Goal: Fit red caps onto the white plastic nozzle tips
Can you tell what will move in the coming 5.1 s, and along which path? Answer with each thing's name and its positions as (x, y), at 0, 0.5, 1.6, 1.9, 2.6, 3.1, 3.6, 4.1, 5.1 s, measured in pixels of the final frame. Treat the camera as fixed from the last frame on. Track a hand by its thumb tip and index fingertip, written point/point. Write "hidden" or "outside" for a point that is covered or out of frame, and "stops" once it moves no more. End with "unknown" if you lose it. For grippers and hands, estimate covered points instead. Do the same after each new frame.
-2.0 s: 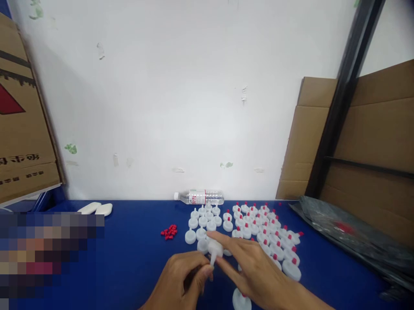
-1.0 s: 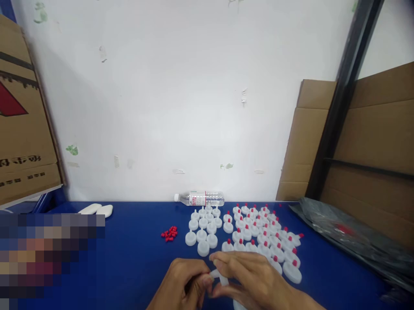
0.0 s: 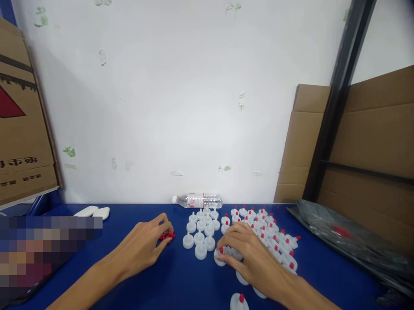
white plastic nozzle tip: (210, 244) (210, 244) (209, 257) (211, 260) (210, 271) (212, 275) (220, 269) (227, 265) (223, 274)
white nozzle with red cap: (239, 302) (239, 302) (239, 302) (239, 302) (239, 302) (239, 302) (244, 293) (248, 293) (250, 291)
small red cap: hidden hidden (198, 256) (199, 260) (204, 258) (206, 257) (213, 262) (220, 266) (225, 262)
left hand: (169, 235)/(171, 239) (167, 239)/(169, 244) (196, 257)/(203, 257) (199, 261)/(204, 258) (199, 269)/(195, 292) (187, 244)/(185, 263) (177, 228)/(171, 248) stops
right hand: (216, 256)/(218, 255) (217, 266)/(209, 255) (214, 270)/(212, 273) (213, 275)/(213, 275) (215, 283)/(216, 297) (208, 287)/(201, 270) (216, 271)/(209, 268) (222, 277)/(218, 271) (216, 273)/(210, 255)

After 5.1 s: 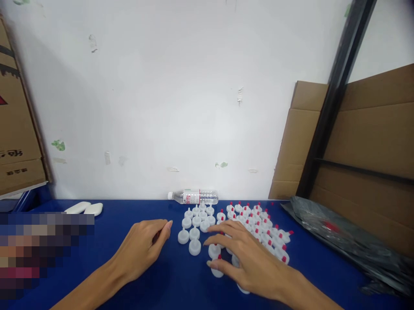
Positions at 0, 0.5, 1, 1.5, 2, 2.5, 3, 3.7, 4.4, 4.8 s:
white plastic nozzle tip: (195, 247) (195, 247) (195, 247) (195, 247) (193, 250) (192, 264) (194, 272) (202, 258) (204, 272) (211, 253)
small red cap: hidden hidden hidden hidden hidden (191, 253) (191, 260) (188, 256) (197, 254) (202, 254)
left hand: (171, 224)/(164, 244) (170, 223)/(160, 244) (161, 222)/(161, 231) (160, 234)/(165, 238) (170, 232)/(170, 238) (193, 255)/(197, 258) (193, 264)/(197, 270) (196, 260)/(196, 256) (185, 269)/(188, 288) (182, 235)/(185, 239)
right hand: (211, 269)/(205, 251) (217, 250)/(212, 242) (222, 239)/(221, 228) (202, 284)/(190, 248) (199, 294)/(186, 260) (193, 291)/(194, 268) (194, 291)/(200, 270) (199, 275)/(201, 259) (201, 288)/(207, 288) (208, 254)/(201, 252)

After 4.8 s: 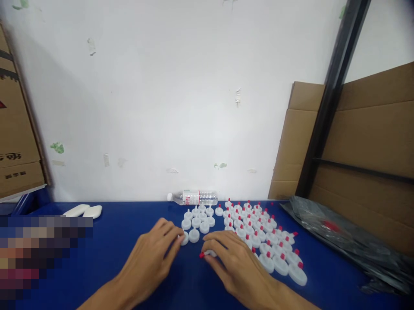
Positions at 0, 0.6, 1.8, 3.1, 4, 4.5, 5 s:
white plastic nozzle tip: (210, 254) (219, 245) hidden hidden hidden hidden hidden
white plastic nozzle tip: (184, 238) (184, 243) (203, 265) (203, 277) (209, 265) (214, 264) (214, 264)
white plastic nozzle tip: (194, 235) (194, 235) (194, 235) (194, 235) (188, 253) (200, 258) (205, 266)
small red cap: hidden hidden hidden hidden (202, 266) (214, 252) hidden
left hand: (181, 236)/(184, 240) (183, 242)/(187, 237) (171, 229)/(171, 237) (199, 270)/(191, 285) (187, 246)/(191, 249) (197, 251)/(190, 261) (152, 228)/(154, 230)
right hand: (208, 255)/(201, 253) (216, 246)/(203, 238) (200, 276)/(195, 253) (193, 289)/(195, 263) (204, 273)/(202, 268) (203, 275)/(198, 248) (203, 280)/(197, 261)

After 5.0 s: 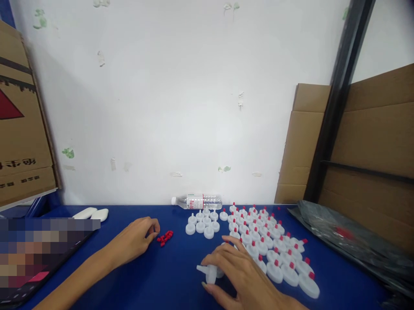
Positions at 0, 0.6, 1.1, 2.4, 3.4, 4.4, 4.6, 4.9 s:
small red cap: hidden (171, 234) (198, 262) (205, 266) hidden hidden hidden hidden
left hand: (157, 232)/(158, 234) (169, 232)/(167, 239) (201, 262)/(202, 265) (189, 250)/(195, 234) (202, 253)/(202, 263) (169, 230)/(167, 237) (171, 223)/(171, 229) (198, 246)/(197, 257)
right hand: (208, 287)/(202, 267) (209, 286)/(201, 267) (209, 284)/(202, 265) (207, 278)/(201, 266) (204, 282)/(201, 263) (207, 285)/(201, 263) stops

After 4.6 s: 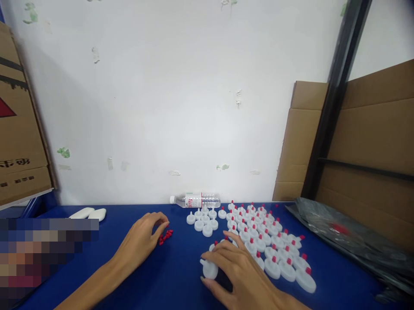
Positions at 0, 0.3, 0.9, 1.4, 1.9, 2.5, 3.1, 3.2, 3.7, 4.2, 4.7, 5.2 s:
white plastic nozzle tip: (210, 269) (209, 271) (209, 279) (206, 296) (203, 285) (205, 271) (208, 268) stops
white plastic nozzle tip: (207, 231) (207, 231) (207, 231) (207, 231) (207, 231) (207, 231) (205, 229) (206, 232) (193, 275) (198, 264) (201, 259) (203, 265)
small red cap: hidden (195, 255) (199, 264) hidden hidden (205, 259) (210, 257) stops
left hand: (169, 222)/(169, 228) (197, 244)/(195, 255) (203, 263)/(201, 270) (203, 279)/(192, 300) (200, 272)/(195, 287) (199, 264)/(203, 267) (168, 230)/(172, 232) (169, 232)/(173, 232) (170, 233)/(171, 238) (188, 240)/(193, 244) (193, 245)/(196, 250) (190, 253)/(189, 269)
right hand: (205, 281)/(199, 260) (203, 283)/(202, 267) (202, 295)/(204, 280) outside/(207, 290) outside/(201, 281) (214, 246)/(208, 248) (202, 234)/(199, 228) (206, 234)/(200, 227) (192, 285)/(185, 272) (204, 277)/(187, 270) (206, 281)/(190, 269) (203, 285)/(189, 269)

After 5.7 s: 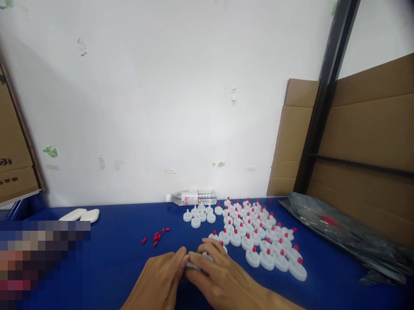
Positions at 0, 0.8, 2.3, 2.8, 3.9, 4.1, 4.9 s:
white plastic nozzle tip: (198, 263) (189, 292) (192, 271) stops
white plastic nozzle tip: (211, 218) (211, 218) (211, 218) (209, 218) (203, 246) (202, 248) (202, 253)
left hand: (182, 267)/(189, 272) (190, 268)/(185, 301) (196, 263)/(195, 270) (160, 231)/(166, 235) (176, 238)/(177, 243) (186, 236)/(188, 238) (192, 251)/(195, 254)
right hand: (194, 279)/(185, 273) (188, 304)/(184, 304) (212, 228)/(206, 219) (208, 226)/(206, 217) (204, 253)/(195, 244) (201, 259)/(195, 246) (202, 263)/(195, 254)

